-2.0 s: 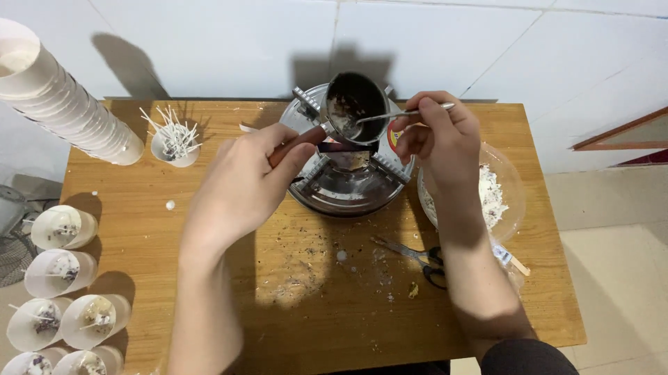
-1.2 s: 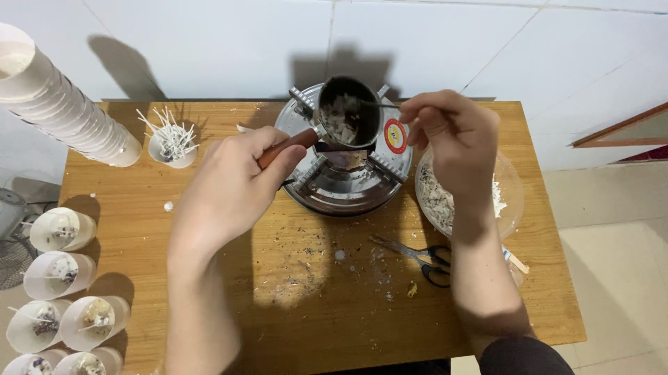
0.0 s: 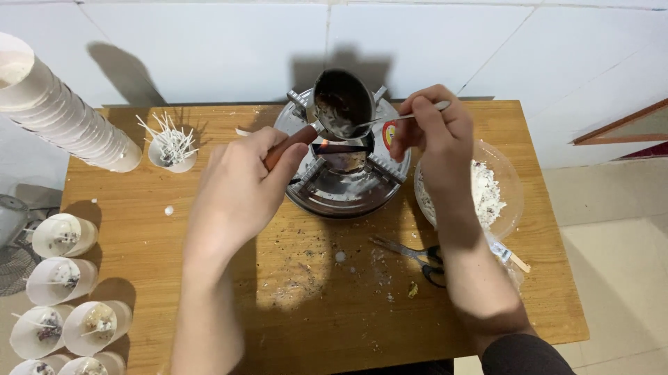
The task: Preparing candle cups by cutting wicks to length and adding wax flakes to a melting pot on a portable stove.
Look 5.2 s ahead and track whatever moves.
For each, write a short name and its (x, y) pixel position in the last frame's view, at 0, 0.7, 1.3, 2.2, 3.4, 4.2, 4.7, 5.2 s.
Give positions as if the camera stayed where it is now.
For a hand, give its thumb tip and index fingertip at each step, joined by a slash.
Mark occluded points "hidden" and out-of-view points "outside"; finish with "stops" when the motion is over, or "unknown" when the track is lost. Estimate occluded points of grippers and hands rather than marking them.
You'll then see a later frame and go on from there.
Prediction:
small metal melting pot with wooden handle: (342, 105) (342, 105) (337, 99) (342, 103) (333, 96) (331, 93) (333, 94) (340, 101)
long metal spoon: (390, 119) (392, 106) (380, 112) (390, 104) (380, 113) (374, 101) (387, 97) (381, 110)
right hand: (415, 99)/(402, 114) (410, 106)/(392, 115) (405, 96)/(394, 108) (412, 101)/(397, 114) (402, 103)/(386, 114) (404, 92)/(393, 102) (414, 97)/(395, 104) (409, 101)/(391, 110)

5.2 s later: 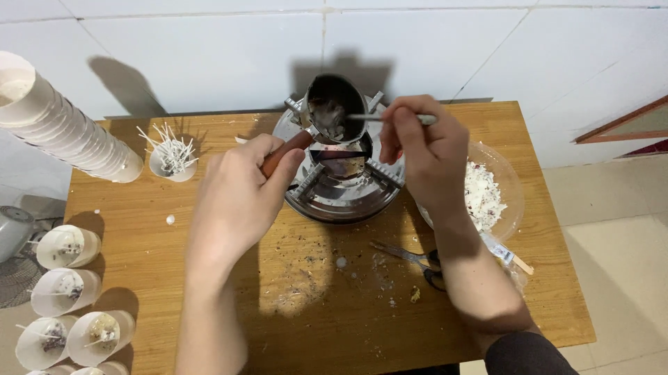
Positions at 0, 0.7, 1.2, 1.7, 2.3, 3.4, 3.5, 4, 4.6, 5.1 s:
small metal melting pot with wooden handle: (335, 109) (339, 112) (336, 108) (330, 107) (332, 108) (339, 107) (340, 106) (350, 113) stops
long metal spoon: (376, 118) (381, 120) (386, 112) (376, 111) (381, 111) (385, 126) (391, 114) (393, 105) (390, 121) (391, 115)
left hand: (296, 151)/(279, 183) (299, 154)/(277, 188) (293, 152)/(285, 177) (290, 152)/(282, 176) (291, 155)/(284, 180) (295, 150)/(288, 172) (295, 150)/(289, 171) (303, 153)/(300, 169) stops
right hand: (403, 108)/(385, 117) (403, 114)/(384, 121) (408, 107)/(394, 121) (406, 97)/(391, 111) (408, 107)/(388, 118) (407, 110)/(393, 131) (413, 102)/(399, 120) (413, 94)/(404, 109) (420, 96)/(401, 123) (415, 96)/(402, 118)

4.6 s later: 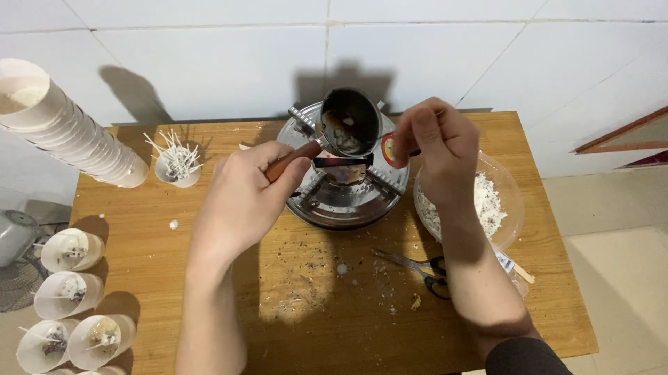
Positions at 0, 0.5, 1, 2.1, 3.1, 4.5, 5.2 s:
long metal spoon: (390, 129) (392, 124) (391, 133) (395, 128) (389, 123) (394, 123) (390, 115)
left hand: (304, 160)/(304, 176) (306, 162)/(304, 179) (307, 162)/(299, 184) (306, 162)/(297, 185) (306, 161)/(296, 188) (307, 163)/(298, 185) (308, 163)/(293, 191)

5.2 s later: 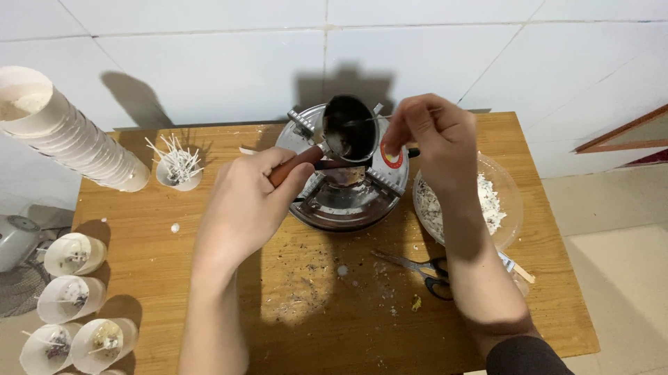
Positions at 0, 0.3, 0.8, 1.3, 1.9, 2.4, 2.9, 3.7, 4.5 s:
long metal spoon: (386, 117) (391, 123) (390, 121) (387, 133) (385, 122) (385, 126) (387, 128) (387, 128) (389, 118)

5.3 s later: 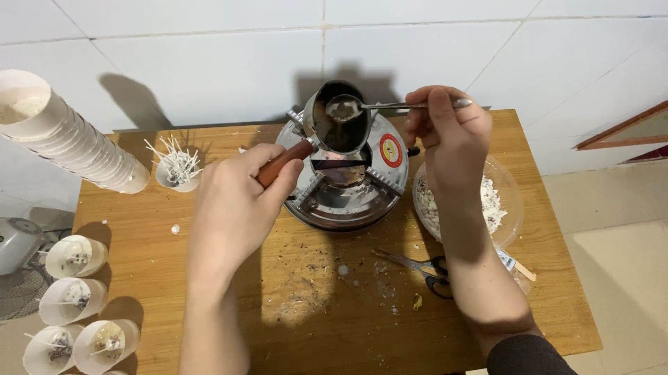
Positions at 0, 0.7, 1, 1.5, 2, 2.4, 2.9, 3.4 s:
small metal melting pot with wooden handle: (339, 118) (336, 113) (344, 119) (353, 132) (346, 122) (345, 122) (353, 138) (353, 125)
long metal spoon: (399, 106) (388, 117) (389, 114) (425, 102) (396, 116) (391, 116) (428, 103) (402, 118)
left hand: (294, 164)/(286, 184) (306, 166)/(290, 175) (302, 167)/(295, 172) (307, 170)/(298, 184) (305, 168)/(295, 176) (302, 168)/(296, 174) (308, 172)/(296, 190) (307, 168)/(300, 175)
right hand: (435, 90)/(413, 101) (411, 97)/(396, 115) (420, 92)/(406, 106) (472, 86)/(443, 101) (422, 96)/(407, 117) (421, 90)/(408, 108) (479, 88)/(450, 103) (429, 91)/(416, 117)

